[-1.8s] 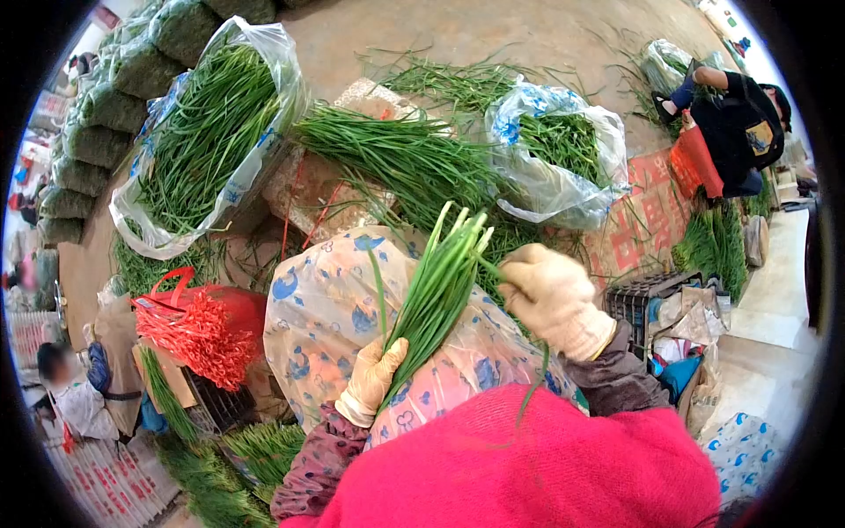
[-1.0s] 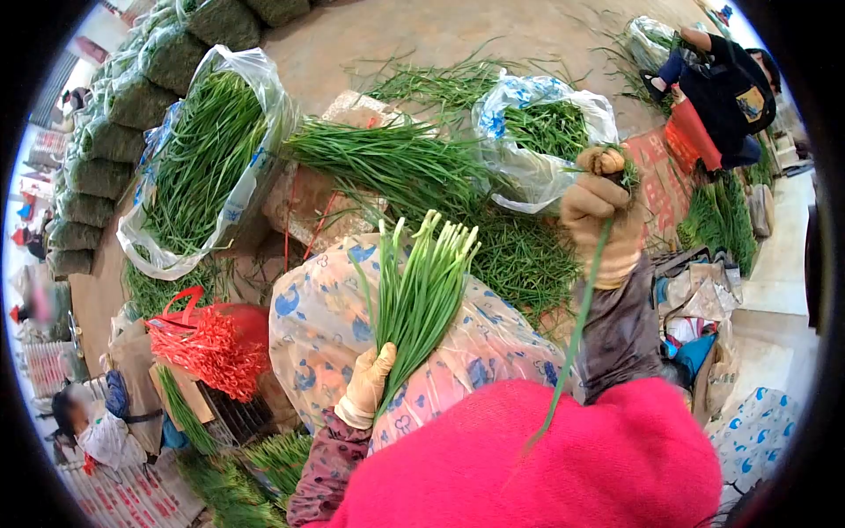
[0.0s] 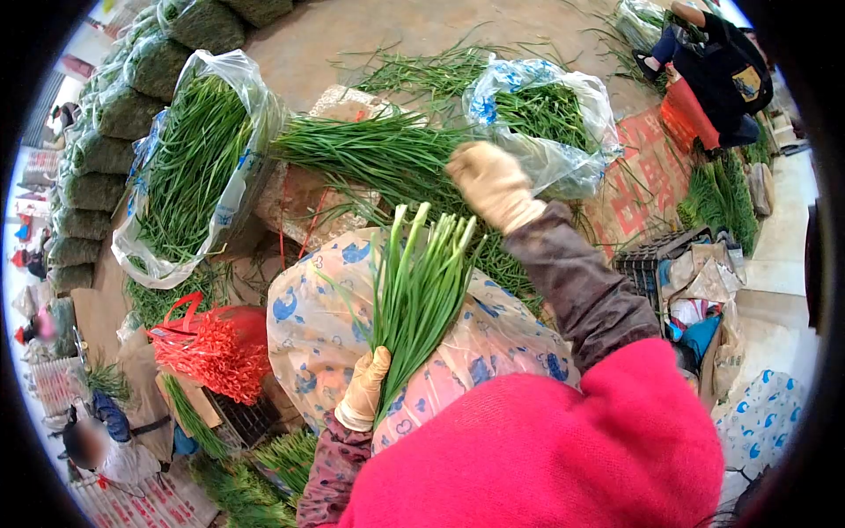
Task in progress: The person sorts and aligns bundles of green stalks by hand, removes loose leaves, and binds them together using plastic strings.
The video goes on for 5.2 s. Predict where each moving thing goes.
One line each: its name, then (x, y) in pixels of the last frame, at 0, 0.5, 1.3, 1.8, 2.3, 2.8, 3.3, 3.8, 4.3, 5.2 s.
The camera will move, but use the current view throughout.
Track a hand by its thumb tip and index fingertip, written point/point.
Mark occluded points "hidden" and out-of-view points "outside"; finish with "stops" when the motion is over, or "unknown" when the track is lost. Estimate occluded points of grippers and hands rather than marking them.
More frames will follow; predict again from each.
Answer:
small bunch of green chives: (417, 297) (412, 291) (411, 292) (411, 291) (404, 295) (392, 286) (375, 286) stops
left hand: (382, 347)/(404, 340) (373, 338)/(402, 336) (377, 347)/(400, 342) (376, 343)/(401, 340) (365, 341)/(394, 338) (352, 342)/(382, 333) (344, 348)/(373, 335) (335, 355)/(387, 324) (383, 367)/(379, 333) (388, 364)/(390, 331)
right hand: (453, 170)/(456, 164) (418, 226)/(423, 220) (425, 181)/(411, 162) (424, 218)/(428, 213) (413, 214)/(414, 210) (450, 210)/(436, 196) (440, 183)/(436, 192) (417, 288)/(415, 278) (423, 284)/(438, 273) (417, 220)/(420, 204)

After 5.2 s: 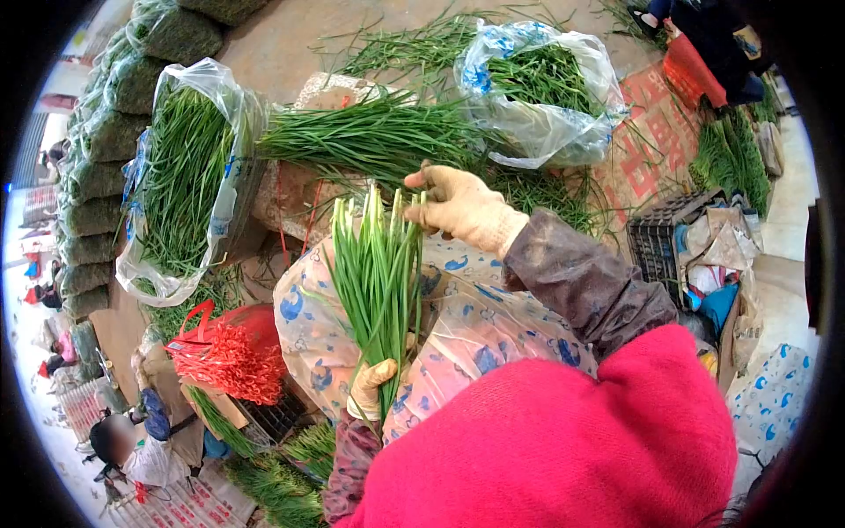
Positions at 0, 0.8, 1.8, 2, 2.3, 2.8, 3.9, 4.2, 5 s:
small bunch of green chives: (379, 281) (381, 282) (408, 281) (402, 288) (395, 297) (422, 257) (353, 328) (296, 297) (369, 167)
left hand: (394, 363)/(395, 327) (395, 366)/(397, 328) (417, 372)/(417, 335) (422, 368)/(424, 334) (419, 373)/(434, 329) (396, 373)/(398, 252) (310, 286)/(336, 182) (302, 278)/(282, 224) (352, 188)/(326, 177)
right hand: (408, 213)/(411, 193) (428, 243)/(414, 217) (475, 255)/(414, 209) (438, 213)/(391, 182) (386, 246)/(353, 185) (450, 108)/(431, 102) (236, 292)/(201, 288) (237, 277)/(209, 225) (411, 193)/(388, 145)

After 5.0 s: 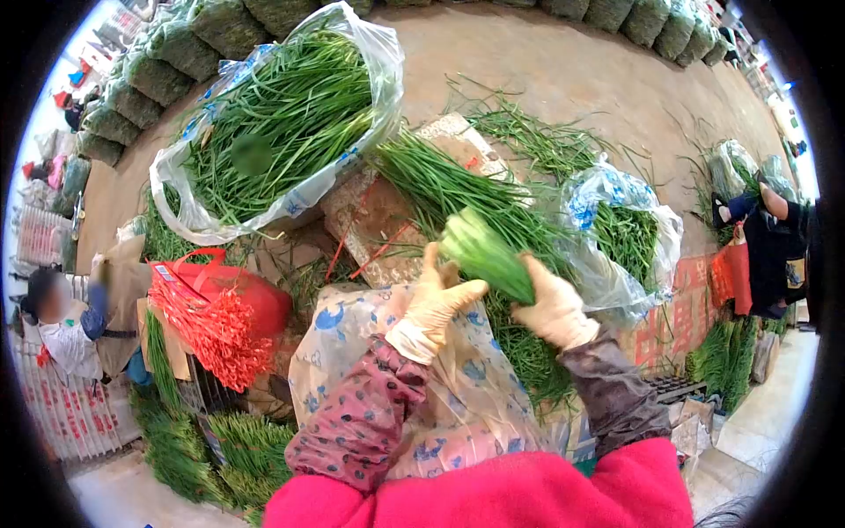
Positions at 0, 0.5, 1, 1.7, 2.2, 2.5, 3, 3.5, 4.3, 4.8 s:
small bunch of green chives: (491, 261) (447, 177) hidden hidden hidden hidden hidden hidden hidden hidden
large bundle of green chives: (462, 191) (449, 180) (457, 190) (451, 195) (460, 189) (457, 195) (442, 190) (449, 191) (451, 173) (451, 173)
red plastic string: (385, 248) (385, 248) (385, 248) (456, 153) (461, 158) (461, 158) (455, 158) (436, 154) stops
left hand: (482, 282)/(445, 241) (453, 192)/(442, 191) (415, 184)/(439, 165) (426, 178)/(435, 160) (426, 180)/(435, 160) (423, 179)/(433, 160) (425, 180)/(433, 160) (424, 180)/(432, 160) (405, 249)/(400, 243) (376, 222)/(382, 211)
right hand: (515, 308)/(519, 253) (432, 189)/(445, 148) (436, 199)/(447, 158) (454, 134)/(458, 133) (438, 189)/(449, 164) (480, 148)/(487, 152) (447, 156)/(458, 155) (436, 148)/(445, 146) stops

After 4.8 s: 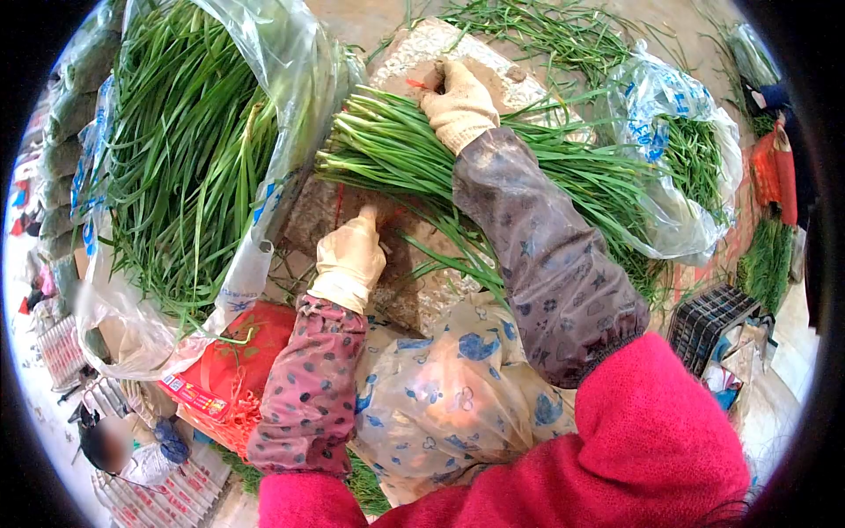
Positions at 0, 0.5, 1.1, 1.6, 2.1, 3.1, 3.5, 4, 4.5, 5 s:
large bundle of green chives: (449, 156) (449, 156) (449, 156) (449, 156) (449, 156) (449, 166) (431, 178) (448, 205) (461, 208) (506, 245)
red plastic string: (417, 87) (414, 176) (445, 114) (442, 111) (440, 114) (451, 116) (467, 95) (467, 132) (463, 164) (434, 159)
left hand: (367, 238)/(370, 217) (410, 154)/(425, 149) (439, 136)/(441, 147) (440, 131)/(440, 142) (440, 132)/(439, 141) (451, 132)/(455, 139) (457, 147)/(437, 86) (457, 176)/(455, 155) (448, 164)/(433, 146) (436, 186)/(416, 151)
right hand: (421, 91)/(436, 83) (427, 101)/(440, 92) (453, 96)/(455, 91) (454, 96)/(459, 91) (448, 102)/(453, 93) (450, 114)/(446, 108) (460, 103)/(461, 93) (480, 91)/(476, 81) (543, 238)/(522, 137) (649, 188)/(632, 167)

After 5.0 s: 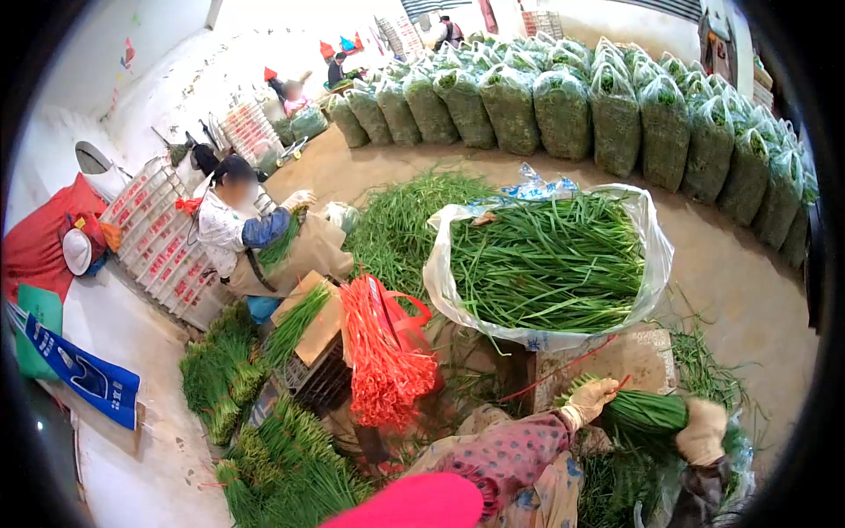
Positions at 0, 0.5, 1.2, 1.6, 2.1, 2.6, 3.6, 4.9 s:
large bundle of green chives: (640, 412) (661, 397) (634, 406) (630, 404) (631, 403) (622, 405) (633, 422) (638, 418)
red plastic string: (622, 384) (624, 390) (628, 398) (622, 395) (615, 392) hidden hidden (610, 415)
left hand: (611, 395)/(616, 376) (610, 415)/(613, 407) (608, 406)/(614, 382) (607, 419)/(613, 402) (598, 406)/(608, 388) (599, 399)/(608, 382) (602, 413)/(620, 391) (525, 438)/(533, 417)
right hand: (688, 427)/(687, 415) (657, 389)/(662, 391) (606, 443)/(609, 406) (624, 416)/(625, 411) (631, 377)/(624, 382) (580, 448)/(581, 444) (576, 473)/(576, 465) (616, 523)/(621, 520)

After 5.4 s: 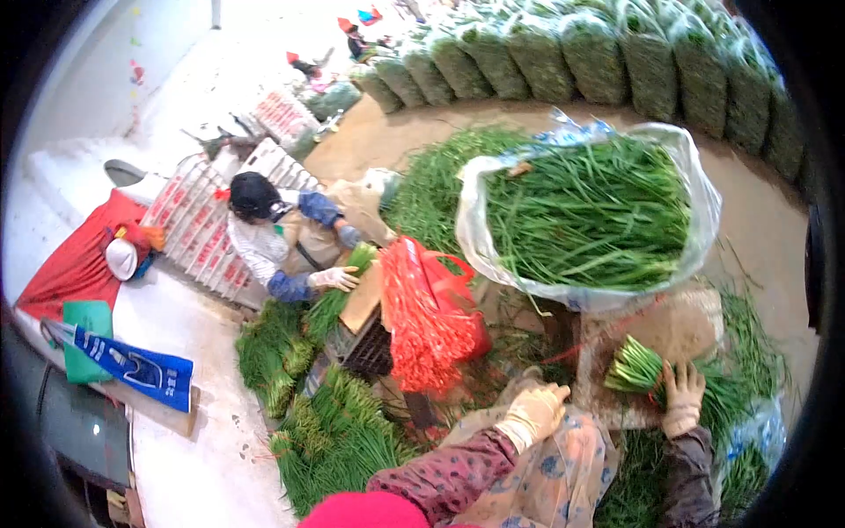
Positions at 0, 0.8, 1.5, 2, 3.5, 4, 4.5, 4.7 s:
large bundle of green chives: (680, 383) (658, 443) (495, 459) (494, 466) (533, 447) (530, 452) (526, 462) (524, 469)
red plastic string: (657, 379) (663, 423) (473, 393) (470, 396) (500, 383) (504, 391) (509, 402) (505, 407)
left hand: (563, 407)/(566, 390) (552, 405)/(579, 405) (470, 422)/(492, 395) (470, 432)/(492, 402) (513, 418)/(513, 388) (515, 429)/(516, 396) (514, 440)/(526, 408) (512, 448)/(521, 412)
right hand: (678, 394)/(674, 359) (651, 480)/(670, 449) outside/(637, 512) outside/(543, 504) (599, 519)/(603, 509) (590, 509)/(591, 496) (574, 495)/(588, 482) (572, 505)/(582, 492)

